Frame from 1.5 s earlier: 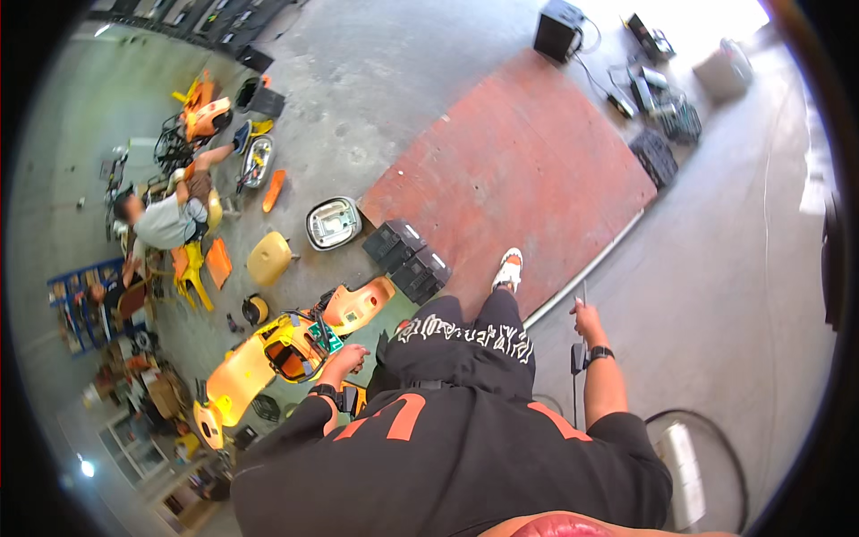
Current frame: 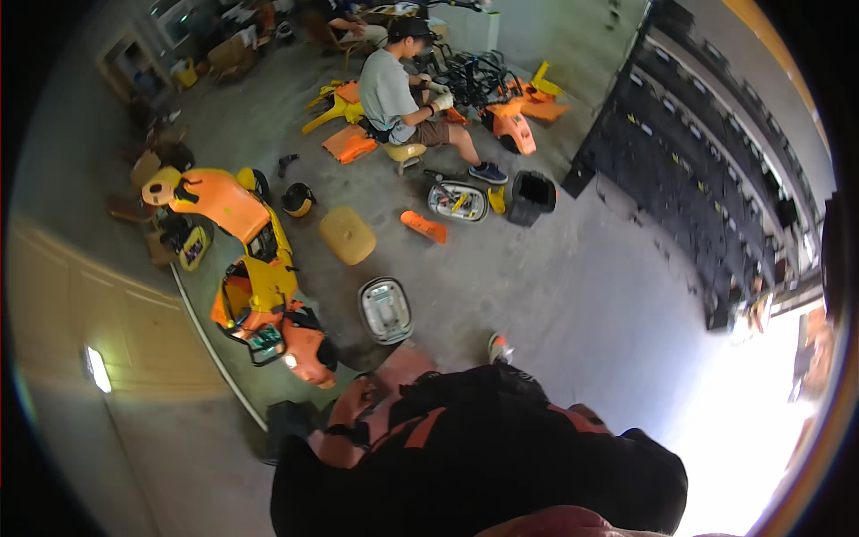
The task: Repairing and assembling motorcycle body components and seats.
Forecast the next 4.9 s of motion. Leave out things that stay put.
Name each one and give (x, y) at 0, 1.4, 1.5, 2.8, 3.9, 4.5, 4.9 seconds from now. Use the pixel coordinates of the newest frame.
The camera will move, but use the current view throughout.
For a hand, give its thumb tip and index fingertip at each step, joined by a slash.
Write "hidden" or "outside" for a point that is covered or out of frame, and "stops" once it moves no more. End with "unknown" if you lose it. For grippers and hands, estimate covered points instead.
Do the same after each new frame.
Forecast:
metal T-handle socket wrench: hidden (431, 142) (424, 143) (342, 152) (343, 176) (341, 181) (337, 181)
left hand: (367, 381)/(370, 386) (326, 234)/(325, 232) (323, 231)/(321, 228) (292, 195)/(294, 196) (337, 240)/(339, 232) (339, 232)/(348, 226) (345, 231)/(352, 227)
right hand: (564, 407)/(567, 410) (435, 150)/(445, 150) (426, 148)/(435, 149) (339, 152)/(340, 157) (347, 174)/(345, 176) (345, 178)/(343, 179) (341, 177)/(340, 178)

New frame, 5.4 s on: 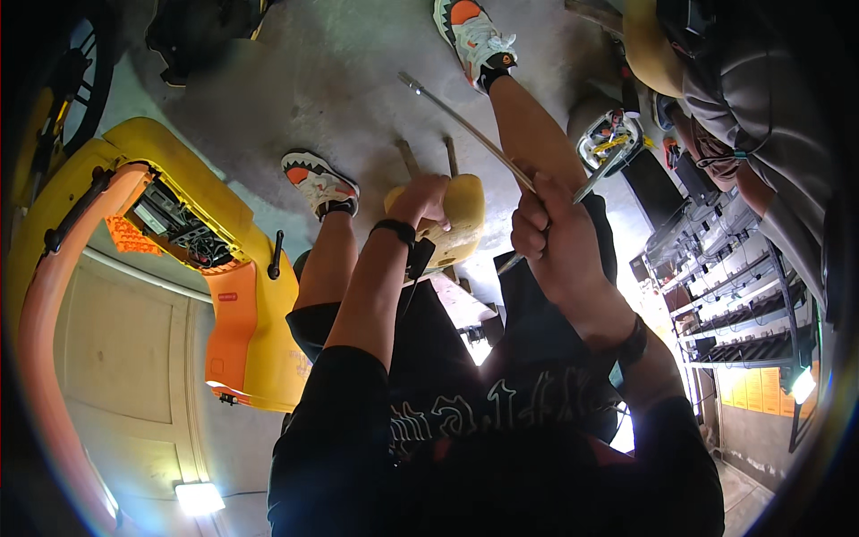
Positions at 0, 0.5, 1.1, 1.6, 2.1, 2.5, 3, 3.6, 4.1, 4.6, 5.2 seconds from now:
metal T-handle socket wrench: (497, 154) (474, 166) (490, 263) (417, 139) (362, 170) (389, 249) hidden hidden (331, 177) (324, 154) (300, 168)
small yellow padded stool: (440, 220) (431, 225) (412, 237) stops
scooter seat with white underside: (428, 251) (428, 251) (428, 251) (428, 251) (428, 251) (428, 251) (428, 251) (448, 227) (502, 241) (558, 257) (671, 382)
left hand: (443, 226)/(446, 190) (421, 235)/(423, 190) (372, 241)/(359, 217) (291, 235)/(284, 215) (286, 213)/(275, 183) (390, 195)/(396, 172) (330, 131)/(340, 116) (335, 129)/(346, 115) (342, 129)/(353, 123) (332, 136)/(333, 142) (293, 155)/(305, 156)
right hand: (542, 177)/(523, 181) (518, 190)/(496, 184) (514, 296)/(503, 284) (476, 190)/(462, 162) (415, 190)/(393, 165) (441, 300)/(431, 250) (485, 233)/(484, 232) (434, 231)/(441, 220) (463, 253)/(466, 249) (583, 275)/(586, 278) (716, 380)/(733, 368)

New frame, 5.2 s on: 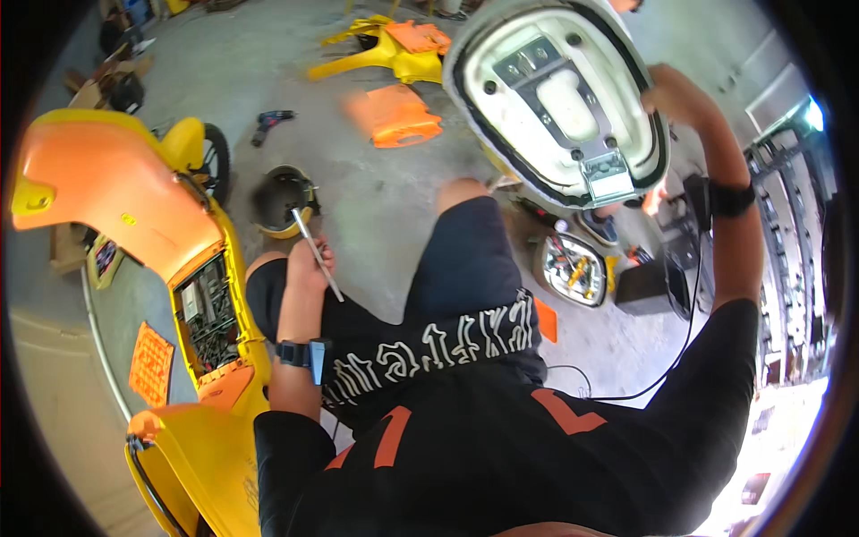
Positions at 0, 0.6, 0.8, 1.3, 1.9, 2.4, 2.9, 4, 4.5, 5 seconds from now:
metal T-handle socket wrench: (317, 252) (304, 273) (305, 279) (302, 300) (309, 253) (317, 217) (375, 199) (339, 257) (357, 264) (367, 279)
scooter seat with white underside: (557, 105) (365, 189) (375, 230) (375, 260) (364, 244) stops
left hand: (315, 237)/(321, 239) (298, 259)/(302, 262) (298, 264)/(302, 267) (297, 283)/(303, 282) (307, 244)/(313, 236) (324, 206)/(333, 202) (368, 190)/(373, 197) (302, 236)/(296, 241) (343, 270)/(335, 246) (362, 284)/(359, 282)
right hand: (647, 106)/(644, 98) (401, 160)/(402, 159) (397, 211)/(400, 212) (407, 236)/(408, 241) (384, 185)/(384, 185) (384, 189)/(369, 188) (364, 205)/(358, 207) (365, 260)/(381, 256) (370, 270)/(379, 265) (375, 279)/(379, 276)

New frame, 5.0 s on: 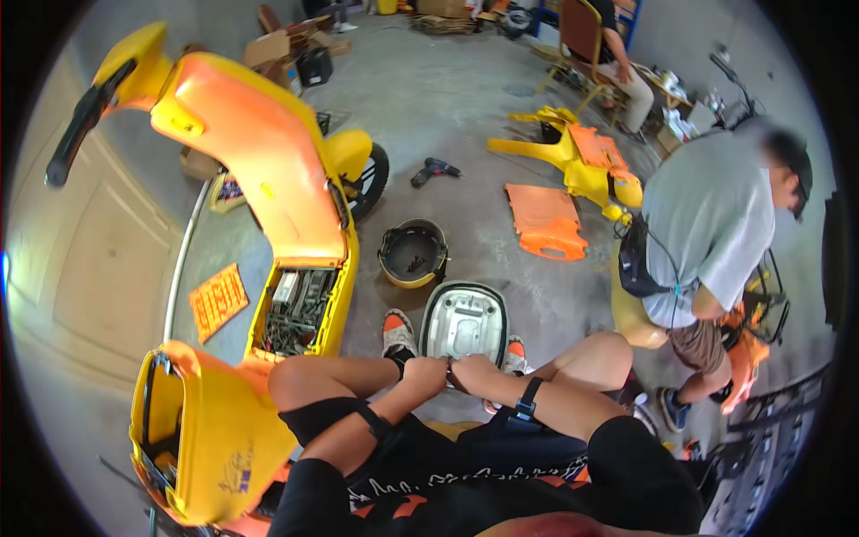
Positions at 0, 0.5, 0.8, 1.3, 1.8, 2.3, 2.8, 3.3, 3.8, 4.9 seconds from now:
metal T-handle socket wrench: (448, 369) (440, 372) (441, 380) (453, 370) (450, 359) (454, 341) (445, 354) (444, 369) (441, 350) (451, 359)
left hand: (441, 371)/(440, 367) (446, 382)/(442, 374) (458, 388)/(458, 391) (455, 380)/(453, 368) (457, 375)/(450, 353) (453, 368)/(446, 351) (464, 379)/(468, 386) (450, 370)/(442, 353) (451, 376)/(444, 364) (460, 369)/(457, 369)
right hand: (455, 374)/(460, 372) (452, 376)/(457, 368) (452, 376)/(442, 362) (454, 362)/(465, 350) (457, 359)/(452, 347) (462, 358)/(465, 349) (451, 353)/(459, 331) (450, 366)/(446, 357) (456, 367)/(457, 362) (457, 349)/(463, 334)

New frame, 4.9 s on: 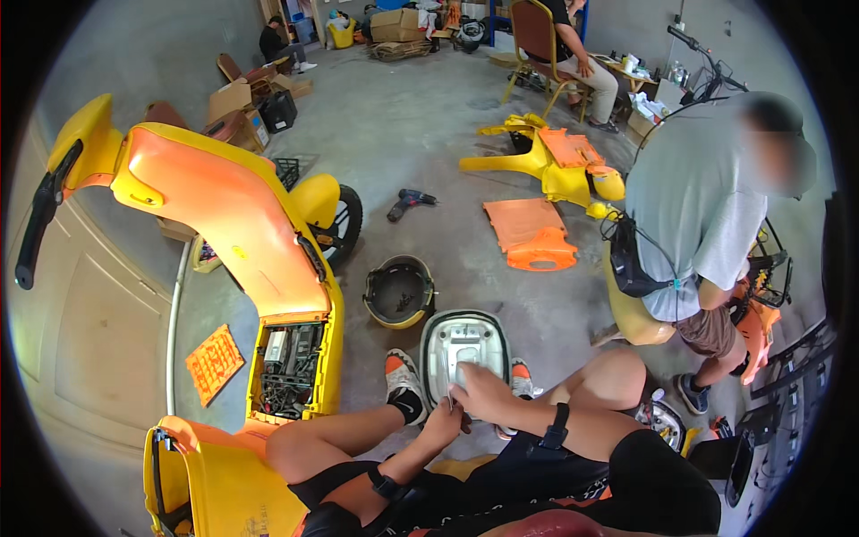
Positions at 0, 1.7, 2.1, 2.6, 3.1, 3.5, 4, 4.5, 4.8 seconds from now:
left hand: (464, 405)/(461, 405) (449, 409)/(437, 405) (467, 418)/(460, 414) (465, 414)/(462, 418) (458, 416)/(446, 418) (457, 404)/(444, 388) (454, 405)/(444, 387) (466, 421)/(462, 419) (444, 411)/(431, 406)
right hand: (456, 389)/(460, 372) (460, 394)/(455, 385) (462, 398)/(467, 390) (451, 401)/(462, 386) (458, 383)/(459, 369) (469, 401)/(461, 396) (462, 403)/(465, 398) (456, 402)/(465, 397) (456, 394)/(449, 386)

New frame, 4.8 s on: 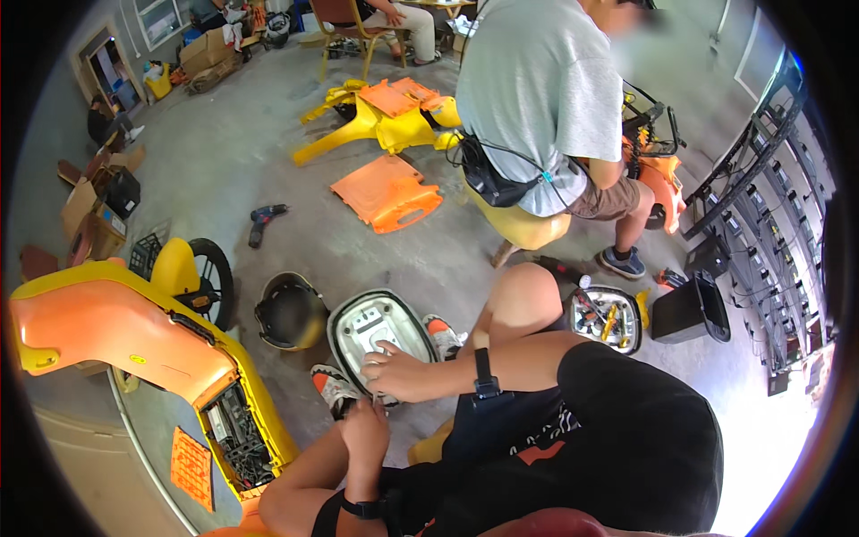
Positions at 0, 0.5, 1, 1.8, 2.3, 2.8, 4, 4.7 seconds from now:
metal T-handle socket wrench: (374, 396) (373, 384) (376, 372) (386, 387) (374, 389) (379, 361) (369, 383) (367, 375)
left hand: (382, 405)/(369, 405) (382, 398)/(363, 387) (391, 393)/(380, 386) (393, 397)/(386, 400) (380, 392)/(364, 389) (441, 411)/(434, 410) (414, 404)/(407, 405) (383, 395)/(366, 386)
right hand: (381, 385)/(369, 381) (399, 382)/(383, 375) (392, 381)/(385, 366) (390, 377)/(369, 370) (387, 377)/(372, 375) (393, 368)/(365, 341) (380, 390)/(378, 381) (394, 380)/(388, 376)

